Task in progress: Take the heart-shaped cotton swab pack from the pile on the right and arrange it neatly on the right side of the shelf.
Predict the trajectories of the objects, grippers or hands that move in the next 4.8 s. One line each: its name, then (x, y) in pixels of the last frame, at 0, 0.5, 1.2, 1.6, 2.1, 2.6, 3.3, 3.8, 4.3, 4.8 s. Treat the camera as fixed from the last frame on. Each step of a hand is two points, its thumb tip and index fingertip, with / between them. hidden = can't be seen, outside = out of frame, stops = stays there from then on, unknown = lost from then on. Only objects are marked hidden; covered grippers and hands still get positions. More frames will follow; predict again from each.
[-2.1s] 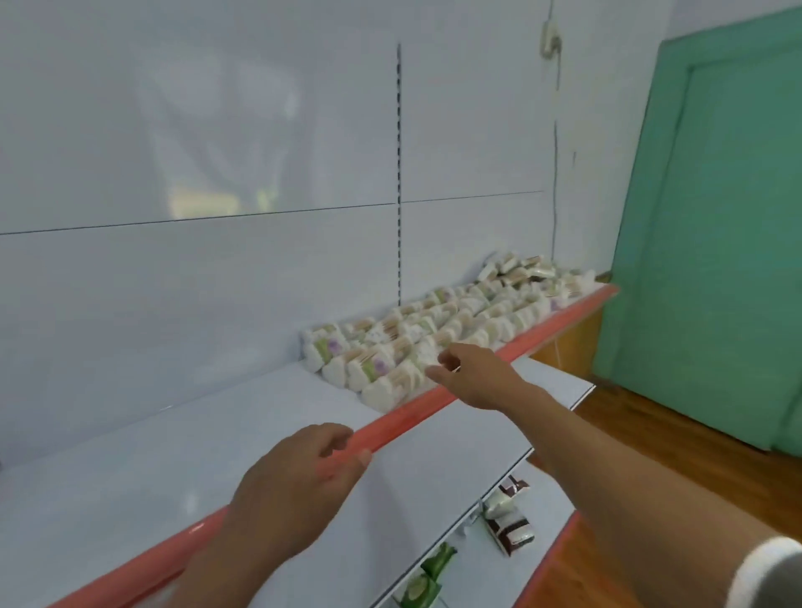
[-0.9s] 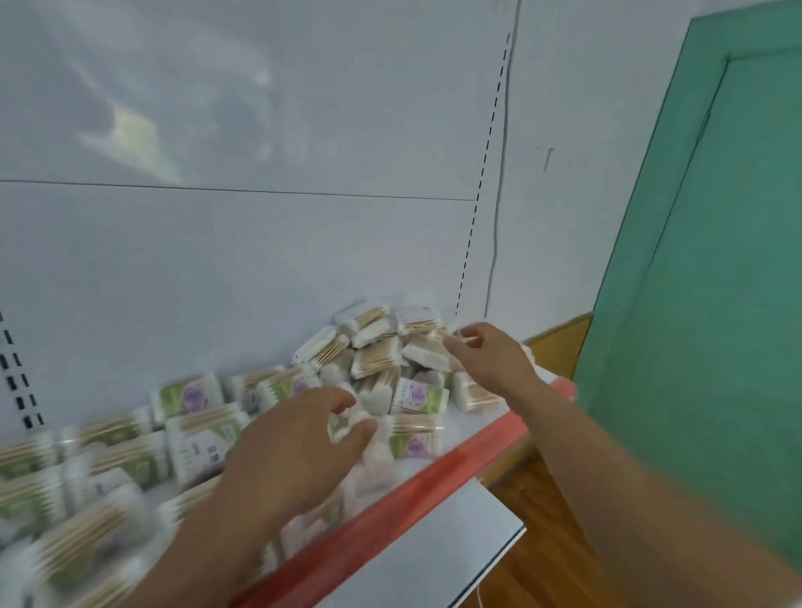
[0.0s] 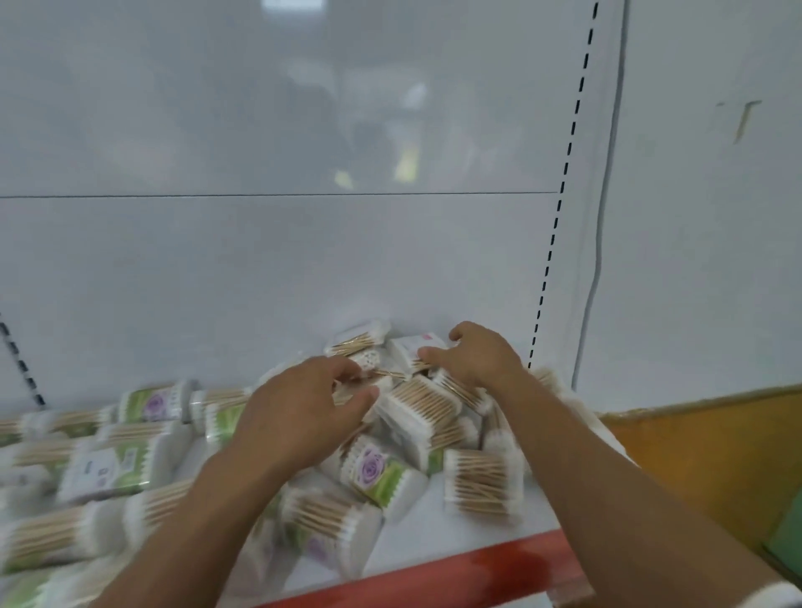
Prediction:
flat cotton swab bag with pink logo: (417, 351) (420, 304) (288, 355) (283, 351) (286, 334) (220, 338) hidden hidden hidden hidden
flat cotton swab bag with pink logo: (357, 340) (354, 342) (350, 345) (370, 317) (333, 330) (276, 339) hidden hidden hidden hidden
flat cotton swab bag with pink logo: (365, 360) (365, 360) (365, 360) (365, 360) (365, 360) (359, 354) outside hidden hidden hidden
left hand: (378, 382)/(366, 367) (388, 337)/(369, 314) (287, 361)/(288, 349) (281, 358)/(283, 349) (323, 336)/(304, 331) (264, 342)/(246, 338) unknown
right hand: (418, 349)/(448, 346) (432, 311)/(437, 266) (359, 324)/(376, 314) (382, 315)/(382, 290) (385, 296)/(385, 298) (359, 346)/(375, 327) outside unknown

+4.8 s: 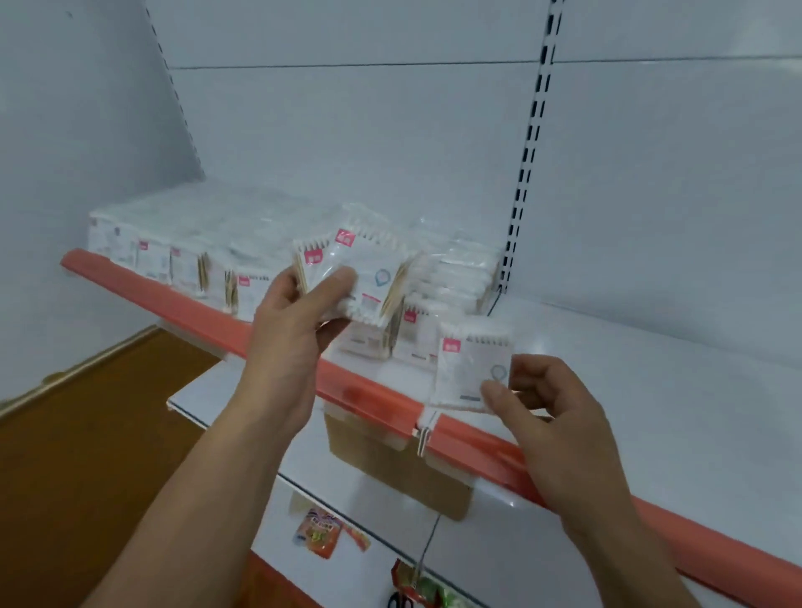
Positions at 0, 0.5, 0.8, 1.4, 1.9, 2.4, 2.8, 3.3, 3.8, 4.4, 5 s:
flat cotton swab bag with pink logo: (316, 263) (295, 208) (310, 199) (416, 173) (423, 175) (464, 192) (512, 194) (505, 263) (496, 260) (501, 258) hidden
flat cotton swab bag with pink logo: (363, 272) (305, 220) (319, 211) (432, 175) (502, 247) (501, 251) (501, 251) hidden hidden hidden hidden
flat cotton swab bag with pink logo: (472, 369) (408, 341) (406, 337) (409, 322) (409, 322) (409, 322) (409, 322) (409, 322) (409, 322) (409, 322) hidden
left hand: (351, 274)/(345, 265) (347, 232)/(364, 226) (380, 235)/(391, 226) (471, 208)/(490, 209) (440, 195)/(453, 188) (471, 218)/(482, 209) (512, 221)/(520, 210) (490, 268)/(486, 242) (492, 267)/(485, 245) (618, 308)/(616, 271) unknown
right hand: (486, 382)/(498, 367) (423, 351)/(434, 350) (412, 352)/(432, 354) (512, 230)/(520, 234) (533, 266)/(547, 262) (539, 256)/(552, 255) (541, 213)/(547, 215) (519, 269)/(536, 272) (509, 271)/(543, 272) (701, 319)/(721, 320) unknown

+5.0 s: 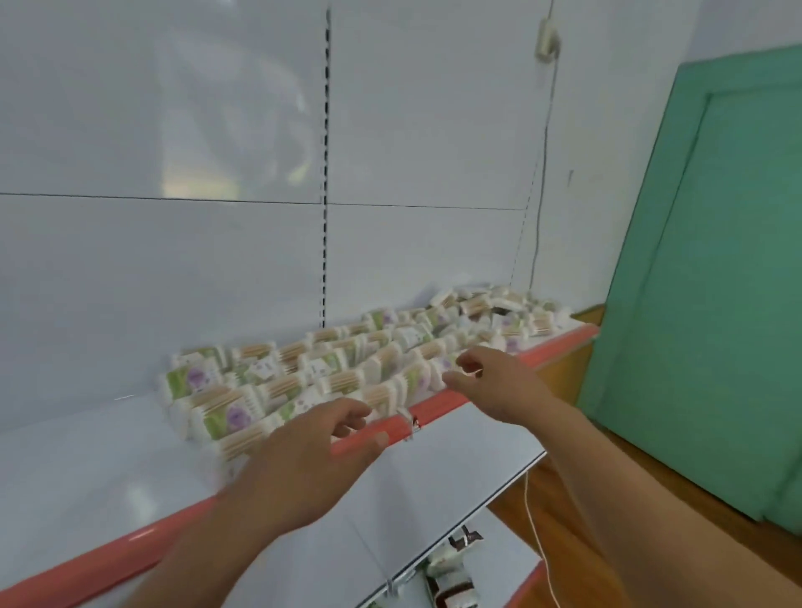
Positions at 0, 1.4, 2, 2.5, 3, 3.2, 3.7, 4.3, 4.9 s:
flat cotton swab bag with pink logo: hidden (525, 279) (485, 286) (482, 283) (512, 273) (502, 278) (496, 285) (452, 298) (307, 452)
flat cotton swab bag with pink logo: hidden (505, 290) (505, 293) (516, 284) (538, 278) (528, 281) (520, 286) (473, 295) (345, 427)
flat cotton swab bag with pink logo: hidden (490, 284) (490, 284) (490, 284) (488, 287) (487, 288) (485, 291) (498, 272) (348, 382)
left hand: (395, 430)/(380, 408) (514, 290)/(499, 276) (487, 290)/(482, 287) (482, 289)/(479, 281) (521, 272)/(510, 276) (513, 289)/(503, 279) (507, 293)/(498, 286) (463, 296)/(453, 301) (345, 425)/(301, 429)
right hand: (441, 369)/(454, 355) (529, 279)/(528, 274) (497, 298)/(485, 290) (503, 294)/(507, 284) (520, 274)/(518, 272) (519, 271)/(515, 269) (485, 297)/(479, 289) (500, 282)/(486, 268) (355, 381)/(348, 353)

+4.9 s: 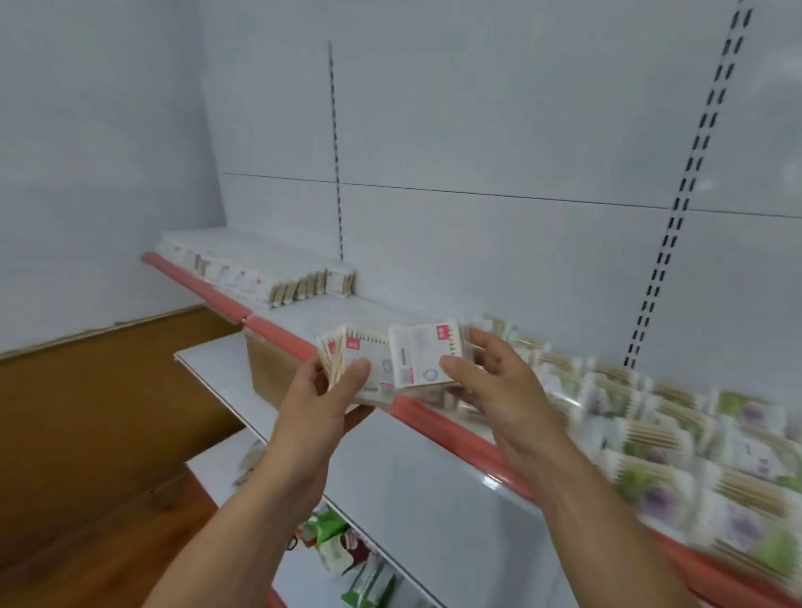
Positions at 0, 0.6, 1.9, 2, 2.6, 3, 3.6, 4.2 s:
flat cotton swab bag with pink logo: (330, 351) (207, 318) (259, 222) (264, 221) (286, 228) (276, 222) (278, 231) (280, 242)
flat cotton swab bag with pink logo: (367, 365) (239, 334) (274, 238) (278, 238) (295, 251) (312, 265) (316, 287) (279, 266)
flat cotton swab bag with pink logo: (426, 355) (286, 317) (316, 282) (319, 282) (289, 265) (289, 265) hidden hidden
left hand: (363, 361)/(360, 349) (225, 326)/(226, 321) (264, 232)/(279, 235) (266, 233)/(283, 235) (288, 237)/(302, 241) (281, 226)/(285, 225) (281, 234)/(290, 233) (285, 247)/(295, 246)
right hand: (442, 364)/(450, 336) (295, 314)/(298, 308) (321, 277)/(328, 271) (323, 279)/(330, 272) (300, 251)/(307, 244) (319, 262)/(317, 255) (318, 279)/(321, 270) (292, 245)/(291, 233)

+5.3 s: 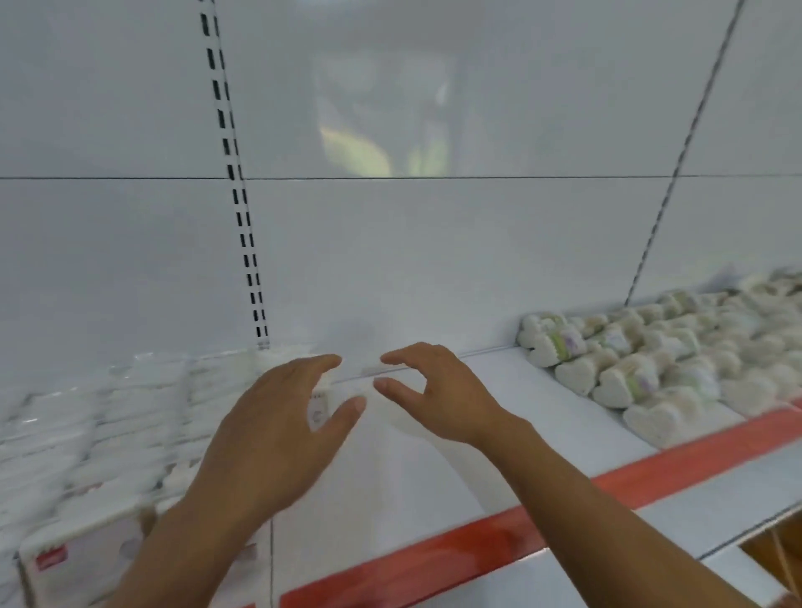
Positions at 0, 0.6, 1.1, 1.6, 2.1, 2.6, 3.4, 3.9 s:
left hand: (363, 390)/(344, 343) outside outside outside outside outside outside outside
right hand: (376, 379)/(378, 354) outside outside outside outside outside outside outside

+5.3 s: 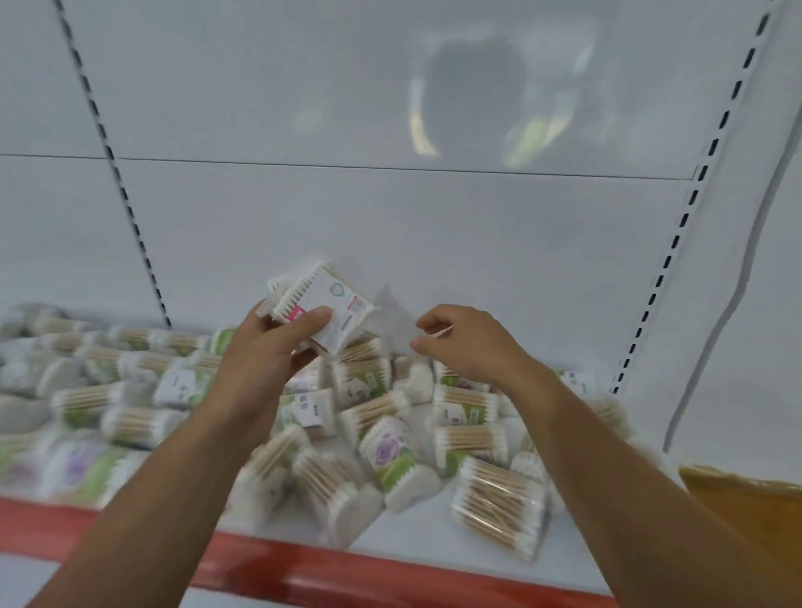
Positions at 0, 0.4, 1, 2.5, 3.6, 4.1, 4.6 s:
flat cotton swab bag with pink logo: (286, 295) (182, 300) (127, 308) outside outside outside outside
flat cotton swab bag with pink logo: (326, 307) (227, 318) (176, 328) outside outside outside outside
flat cotton swab bag with pink logo: (403, 326) (336, 331) (321, 286) outside outside outside outside
left hand: (326, 313)/(322, 296) (225, 322)/(228, 304) (170, 334)/(187, 317) outside outside outside outside
right hand: (410, 337)/(416, 321) (338, 339)/(343, 310) (339, 265)/(336, 279) outside outside outside outside

